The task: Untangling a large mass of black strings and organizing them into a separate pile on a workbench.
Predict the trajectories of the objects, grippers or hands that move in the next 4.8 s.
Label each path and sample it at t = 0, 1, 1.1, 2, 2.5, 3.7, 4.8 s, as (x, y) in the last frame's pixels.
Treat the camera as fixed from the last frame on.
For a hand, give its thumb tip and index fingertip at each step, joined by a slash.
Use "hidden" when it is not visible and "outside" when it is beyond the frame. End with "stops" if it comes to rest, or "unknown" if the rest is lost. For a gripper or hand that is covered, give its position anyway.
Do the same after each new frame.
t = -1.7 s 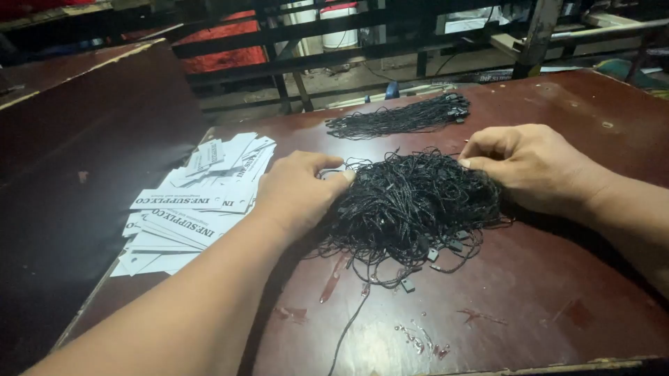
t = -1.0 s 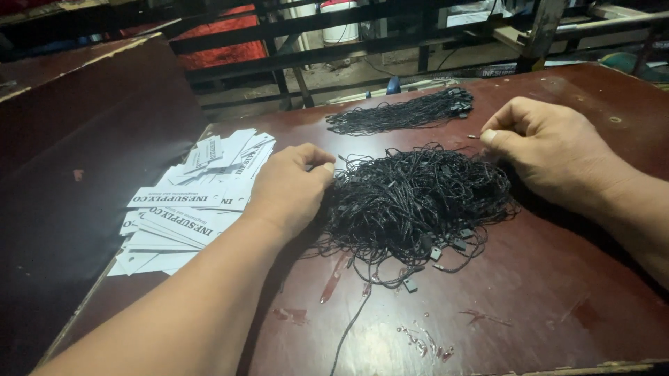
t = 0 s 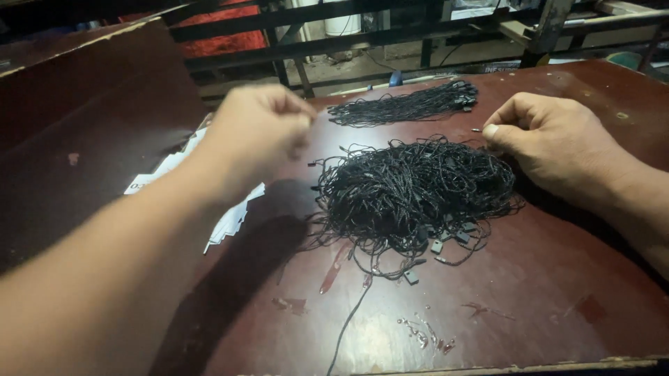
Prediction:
single black tag string: hidden (441, 119) (458, 123) (444, 117) (410, 133) stops
left hand: (301, 126)/(316, 126) (394, 108)/(401, 105) (422, 115)/(443, 109) (393, 123)/(394, 132) (324, 141)/(326, 155) (322, 139)/(325, 158) (330, 126)/(331, 132)
right hand: (489, 131)/(487, 142) (484, 120)/(482, 113) (473, 130)/(474, 112) (496, 113)/(494, 118) (491, 125)/(489, 124) (487, 118)/(485, 128) (490, 115)/(477, 121)

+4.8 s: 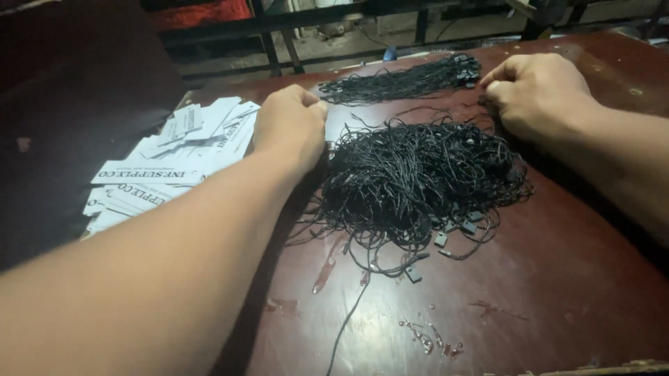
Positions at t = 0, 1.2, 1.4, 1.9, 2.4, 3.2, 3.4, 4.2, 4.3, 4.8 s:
left hand: (320, 103)/(322, 110) (358, 96)/(333, 102) (358, 97)/(333, 103) (362, 101)/(334, 98) (324, 91)/(306, 90) (407, 89)/(385, 113) (410, 90)/(378, 109) (401, 89)/(375, 107) (392, 83)/(376, 104) (380, 80)/(377, 113)
right hand: (495, 90)/(480, 97) (465, 95)/(465, 91) (463, 95)/(465, 88) (458, 97)/(465, 84) (509, 90)/(501, 82) (441, 94)/(438, 99) (438, 95)/(435, 95) (439, 99)/(434, 94) (438, 95)/(435, 94) (455, 87)/(439, 105)

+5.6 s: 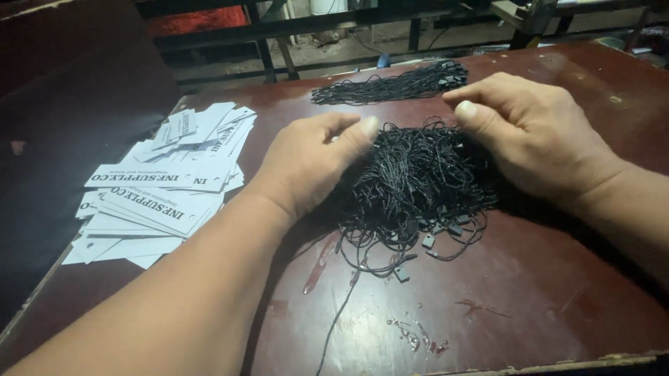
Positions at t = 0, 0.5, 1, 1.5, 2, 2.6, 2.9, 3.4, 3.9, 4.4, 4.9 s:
tangled mass of black strings: (412, 183) (414, 184) (424, 169) (424, 169) (415, 167) (423, 172) (420, 164) (431, 165) (398, 157) (407, 158) (423, 171)
single black tag string: hidden hidden hidden hidden (462, 135) (469, 126) (472, 121) (494, 112) hidden hidden hidden
left hand: (374, 123)/(365, 123) (397, 140)/(380, 111) (417, 163)/(395, 140) (413, 176)/(400, 140) (374, 156)/(394, 123) (404, 164)/(411, 151) (379, 162)/(399, 130) (407, 173)/(418, 133) (374, 130)/(372, 117) (385, 132)/(381, 118) (443, 157)/(446, 84)
right hand: (464, 110)/(449, 100) (436, 158)/(424, 149) (440, 134)/(440, 134) (446, 133)/(436, 130) (447, 130)/(444, 124) (440, 162)/(416, 141) (456, 110)/(458, 112) (475, 108)/(469, 96) (409, 183)/(428, 176) (435, 131)/(440, 123) (438, 115)/(444, 119)

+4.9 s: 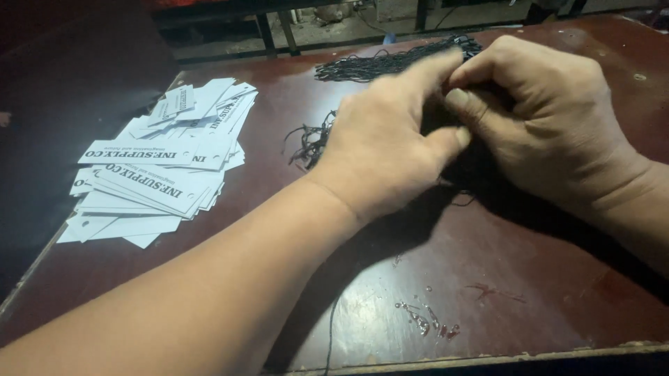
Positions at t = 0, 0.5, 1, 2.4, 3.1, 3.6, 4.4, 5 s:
tangled mass of black strings: (439, 157) (439, 157) (439, 157) (414, 144) (427, 159) stops
single black tag string: hidden (450, 85) (450, 87) (480, 33) (478, 80) (494, 68) (490, 74) (475, 41)
left hand: (460, 135)/(466, 55) (428, 94)/(433, 106) (415, 92)/(419, 106) (442, 26)/(447, 27) (422, 78)/(404, 42) (442, 82)/(440, 92) (471, 53)/(465, 50) (403, 51)/(404, 61)
right hand: (455, 90)/(461, 94) (485, 74)/(484, 85) (487, 73)/(485, 81) (527, 56)/(534, 55) (512, 58)/(516, 65) (535, 48)/(537, 57) (532, 39)/(541, 43) (549, 42)/(556, 46)

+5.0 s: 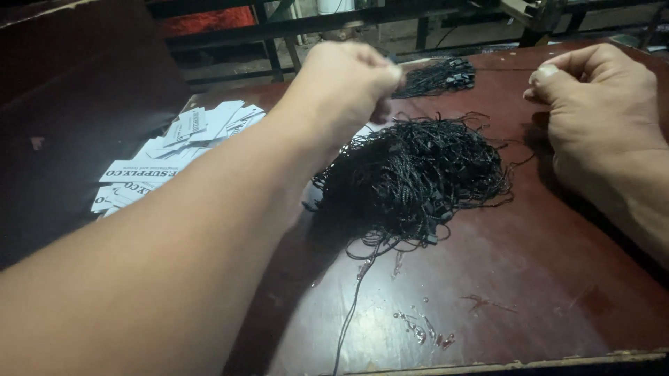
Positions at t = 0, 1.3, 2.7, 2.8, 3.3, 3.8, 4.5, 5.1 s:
single black tag string: (465, 69) (403, 107) (405, 99) (406, 101) (400, 115) (400, 115) (400, 115) (406, 115)
left hand: (399, 79)/(400, 88) (354, 95)/(357, 119) (325, 95)/(332, 110) (330, 94)/(334, 107) (301, 122)/(324, 110) (268, 104)/(281, 76) (327, 129)/(338, 111) (342, 123)/(344, 128)
right hand: (535, 68)/(541, 72) (445, 114)/(442, 122) (483, 87)/(481, 100) (488, 89)/(482, 99) (501, 96)/(485, 92) (489, 111)/(476, 108) (480, 109)/(476, 97) (492, 108)/(472, 103)

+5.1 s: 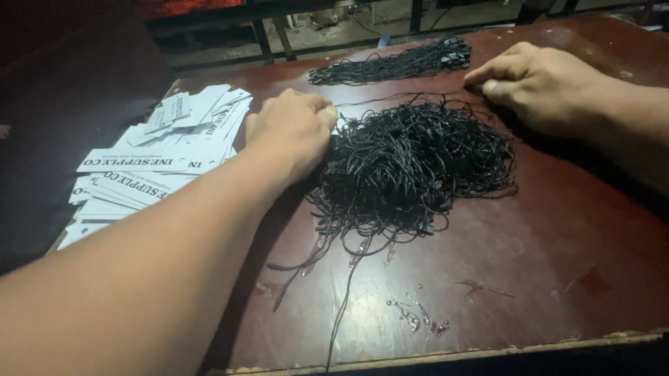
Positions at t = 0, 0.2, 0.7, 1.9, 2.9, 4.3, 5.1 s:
tangled mass of black strings: (403, 167) (403, 167) (403, 167) (415, 169) (404, 158) (394, 146) (429, 165)
single black tag string: (397, 95) (400, 92) (398, 81) hidden hidden hidden hidden
left hand: (330, 105)/(333, 111) (331, 86)/(334, 112) (347, 90)/(329, 85) (353, 122)/(353, 132) (325, 98)/(334, 87) (354, 102)/(359, 108) (437, 128)/(440, 89)
right hand: (487, 87)/(466, 82) (480, 77)/(468, 79) (456, 79)/(463, 65) (469, 113)/(465, 113) (469, 90)/(463, 87) (431, 99)/(431, 92) (451, 95)/(438, 84)

